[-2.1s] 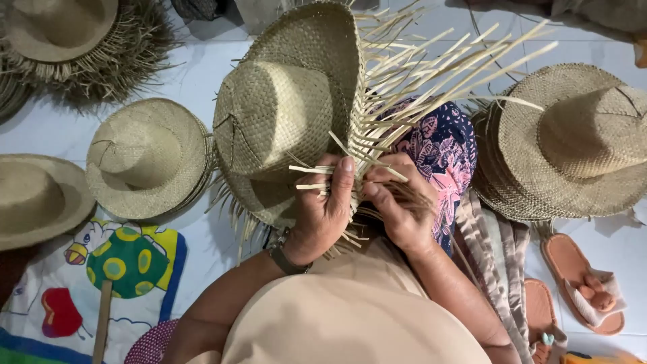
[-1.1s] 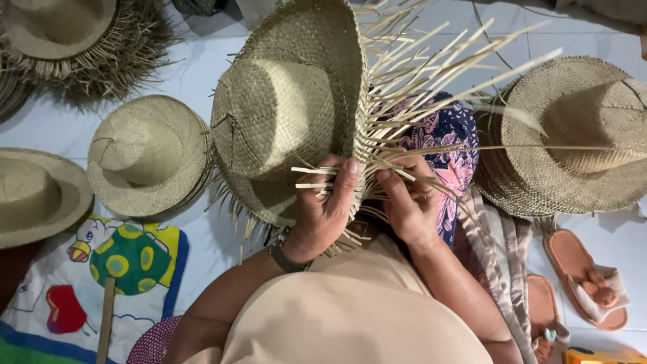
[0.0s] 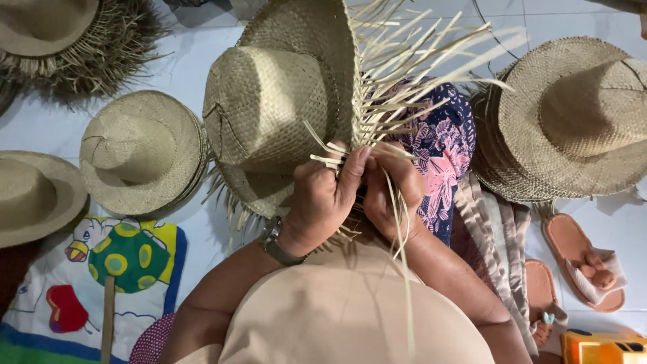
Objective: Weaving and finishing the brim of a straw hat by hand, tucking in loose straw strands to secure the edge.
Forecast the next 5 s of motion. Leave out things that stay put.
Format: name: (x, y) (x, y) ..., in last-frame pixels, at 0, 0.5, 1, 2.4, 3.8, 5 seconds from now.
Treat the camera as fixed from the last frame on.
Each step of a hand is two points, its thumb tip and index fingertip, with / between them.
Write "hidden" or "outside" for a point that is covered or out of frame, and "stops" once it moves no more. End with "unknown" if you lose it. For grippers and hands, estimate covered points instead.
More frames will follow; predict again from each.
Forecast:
unfinished straw hat with long loose strands: (291, 106) (284, 105) (290, 73) (276, 105) (276, 97) (276, 103)
left hand: (368, 152)/(360, 154) (367, 149)/(360, 156) (351, 130)/(337, 143) (348, 154)/(346, 158) (323, 138)/(328, 137) (328, 137)/(336, 149)
right hand: (369, 159)/(373, 158) (369, 132)/(370, 126) (366, 146)/(358, 139) (359, 150)/(361, 151) (341, 171)/(342, 164) (353, 162)/(351, 159)

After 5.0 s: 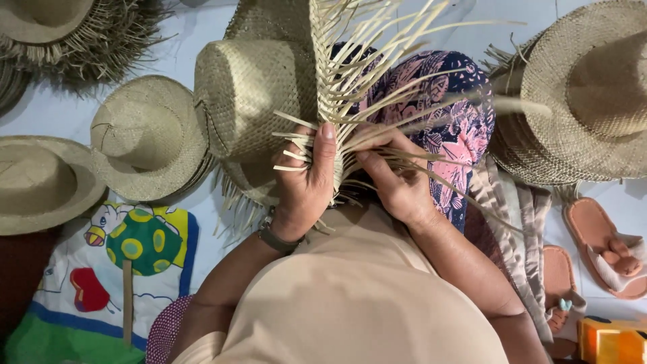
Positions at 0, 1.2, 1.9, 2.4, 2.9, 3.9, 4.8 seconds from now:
left hand: (327, 127)/(337, 139) (342, 140)/(337, 146) (340, 127)/(341, 124) (340, 135)/(345, 136) (344, 131)/(348, 156) (346, 138)/(351, 156) (347, 137)/(351, 156)
right hand: (356, 152)/(354, 149) (363, 146)/(359, 143) (372, 144)/(362, 138) (371, 132)/(372, 130) (372, 147)/(367, 142) (383, 137)/(374, 121) (364, 156)/(365, 147)

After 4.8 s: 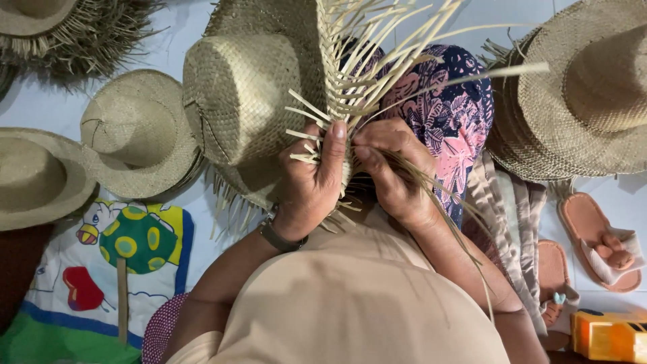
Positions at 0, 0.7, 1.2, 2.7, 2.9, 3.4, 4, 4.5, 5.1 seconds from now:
unfinished straw hat with long loose strands: (268, 96) (271, 97) (266, 100) (286, 82) (281, 92) (281, 91) (284, 93) (283, 94) (297, 100)
left hand: (336, 131)/(342, 150) (342, 134)/(350, 162) (342, 140)/(351, 156) (325, 137)/(337, 147) (318, 136)/(330, 155) (304, 149)/(312, 166) (323, 152)/(329, 166) (367, 180)/(353, 165) (325, 328)/(304, 350)
right hand: (355, 151)/(356, 142) (366, 139)/(367, 134) (364, 152)/(359, 147) (375, 144)/(380, 126) (368, 142)/(368, 131) (349, 165)/(344, 158) (354, 165)/(354, 168) (360, 165)/(365, 160) (355, 172)/(362, 130)

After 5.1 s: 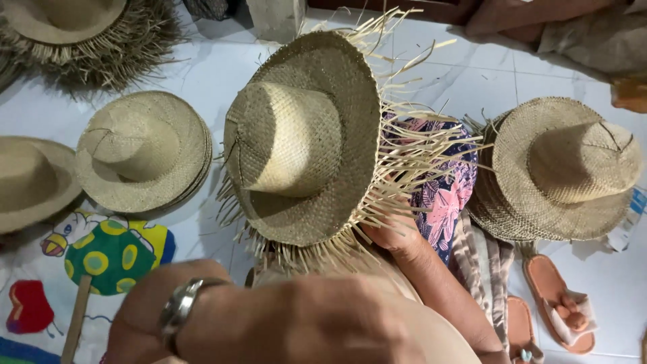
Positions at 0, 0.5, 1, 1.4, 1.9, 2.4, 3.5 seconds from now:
unfinished straw hat with long loose strands: (303, 139) (298, 145) (292, 144) (296, 142) (294, 140) (229, 79) (206, 95)
left hand: (347, 334)/(359, 335) (399, 358)/(423, 355) outside (331, 308)/(335, 293) (227, 256)/(211, 251) (234, 278)/(222, 269) (228, 280)/(223, 278)
right hand: (343, 210)/(356, 174) (345, 220)/(352, 187) (350, 213)/(351, 189) (353, 213)/(342, 196) (371, 167)/(368, 170) (472, 4)/(444, 11) (256, 39)/(255, 35)

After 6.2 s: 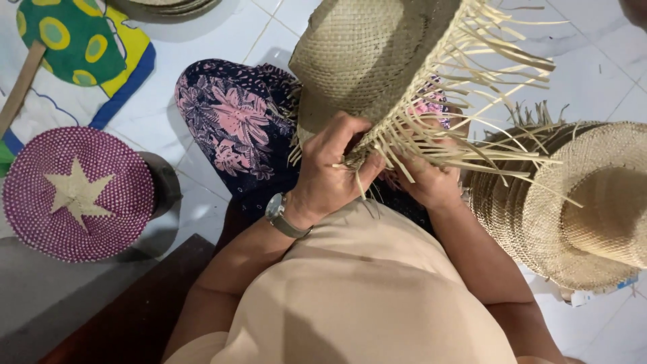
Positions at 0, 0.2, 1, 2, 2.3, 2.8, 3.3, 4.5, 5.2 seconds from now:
unfinished straw hat with long loose strands: (374, 71) (366, 57) (376, 38) (363, 48) (367, 46) (370, 41) (361, 45) (369, 47) (377, 53)
left hand: (384, 148)/(374, 131) (376, 135)/(368, 130) (385, 60)/(389, 56) (431, 209)/(455, 178) (402, 154)/(368, 95) (393, 122)/(387, 100) (390, 126)/(387, 121) (378, 118)/(375, 132) (385, 110)/(390, 106)
right hand: (407, 161)/(412, 133) (396, 146)/(391, 134) (433, 70)/(432, 59) (449, 70)/(436, 64) (442, 88)/(451, 83) (434, 89)/(443, 70) (405, 111)/(416, 93) (398, 134)/(401, 116) (391, 141)/(393, 135)

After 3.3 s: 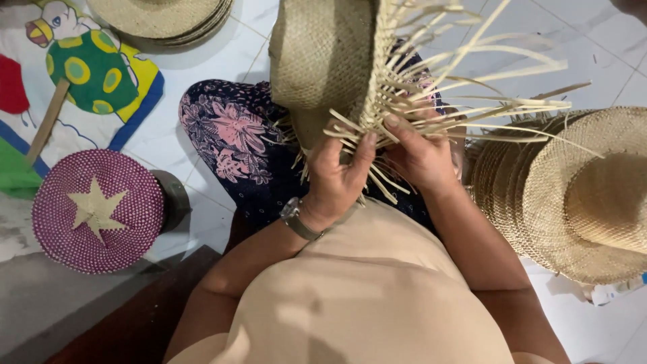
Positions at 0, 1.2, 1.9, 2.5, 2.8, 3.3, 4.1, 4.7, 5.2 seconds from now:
unfinished straw hat with long loose strands: (339, 63) (346, 64) (352, 69) (345, 70) (356, 70) (335, 68) (349, 65) stops
left hand: (370, 137)/(367, 132) (356, 130)/(356, 143) (362, 122)/(367, 118) (374, 133)/(374, 124) (391, 125)/(374, 121) (359, 140)/(361, 130) (388, 129)/(374, 122) (370, 119)/(375, 104) (369, 116)/(379, 136)
right hand: (389, 120)/(398, 103) (385, 142)/(387, 125) (376, 150)/(377, 144) (401, 119)/(392, 117) (387, 144)/(389, 126) (369, 157)/(373, 152) (383, 139)/(386, 135) (386, 147)/(386, 144) (395, 139)/(402, 134)

